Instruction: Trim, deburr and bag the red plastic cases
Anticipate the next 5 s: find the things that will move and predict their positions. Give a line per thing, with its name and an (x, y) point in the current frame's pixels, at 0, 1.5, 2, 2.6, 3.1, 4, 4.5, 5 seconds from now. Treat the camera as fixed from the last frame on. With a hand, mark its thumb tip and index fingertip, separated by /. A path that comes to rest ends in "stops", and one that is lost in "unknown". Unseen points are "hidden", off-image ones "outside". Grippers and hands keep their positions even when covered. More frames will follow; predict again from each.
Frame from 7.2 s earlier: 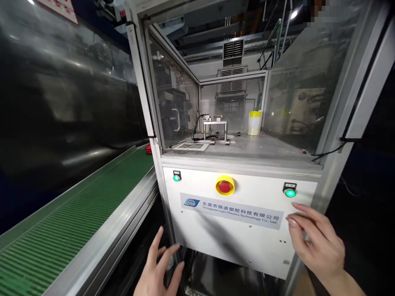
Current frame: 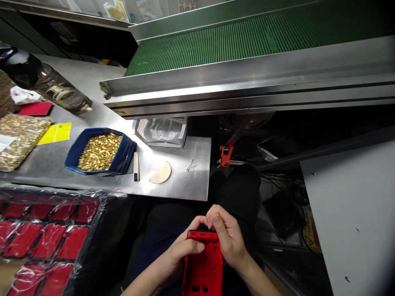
red plastic case with black trim: (203, 263) (194, 263) (189, 266) (197, 258) (189, 294) outside outside outside
small metal nail clippers: (191, 166) (191, 166) (192, 168) (215, 189) (216, 237) (211, 262) (210, 263) (216, 262)
left hand: (204, 247)/(211, 229) (188, 232)/(203, 225) (168, 289)/(197, 227) outside/(207, 233) outside/(220, 285) outside outside/(230, 293) outside
right hand: (214, 216)/(211, 232) (215, 183)/(210, 179) (195, 171)/(191, 167) (218, 189)/(211, 187) (220, 243)/(214, 230) (219, 265)/(208, 261) (217, 260)/(208, 263) (221, 265)/(214, 259)

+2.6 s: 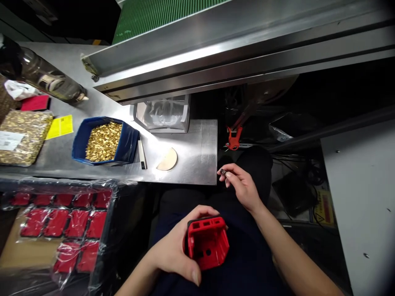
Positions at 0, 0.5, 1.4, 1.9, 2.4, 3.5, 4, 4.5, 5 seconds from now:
red plastic case with black trim: (207, 243) (201, 279) (204, 289) (204, 291) (207, 295) (209, 294) (204, 290) (203, 295) outside
small metal nail clippers: (222, 173) (226, 221) (222, 244) (220, 245) (227, 245) (226, 245) (229, 237) (224, 249) (221, 250)
left hand: (196, 283)/(216, 217) outside/(232, 266) outside/(238, 279) outside/(242, 274) outside/(243, 284) outside outside/(243, 282) outside/(240, 291) outside/(239, 292)
right hand: (225, 173)/(218, 171) (231, 229)/(223, 215) (230, 251)/(219, 247) (229, 246)/(218, 248) (233, 250)/(225, 244) (227, 241)/(223, 246) (234, 237)/(228, 234) (230, 249)/(221, 245) (225, 248)/(216, 247)

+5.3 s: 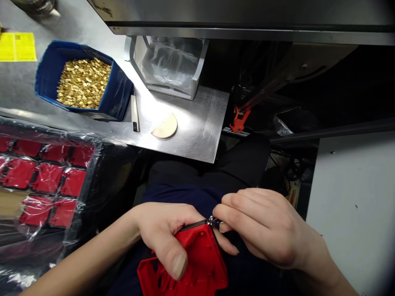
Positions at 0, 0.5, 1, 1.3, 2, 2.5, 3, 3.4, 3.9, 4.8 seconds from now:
red plastic case with black trim: (191, 261) (189, 257) (191, 257) (193, 263) (210, 272) (216, 277) (212, 274) (213, 274) (222, 248) (208, 250)
small metal nail clippers: (214, 222) (231, 213) (217, 215) (219, 222) (238, 231) (238, 236) (237, 237) (239, 238) (247, 208) (241, 221)
left hand: outside/(230, 258) outside/(231, 254) outside/(231, 256) outside/(234, 258) outside/(235, 283) outside outside/(236, 293) outside/(239, 289) outside/(256, 228) outside/(227, 262)
right hand: (229, 222)/(217, 221) (240, 210)/(232, 211) (228, 216)/(218, 213) (232, 221)/(221, 220) (250, 232)/(240, 227) (248, 238)/(241, 233) (248, 237)/(241, 236) (258, 236)/(247, 237) (250, 223)/(248, 207) (229, 226)/(232, 230)

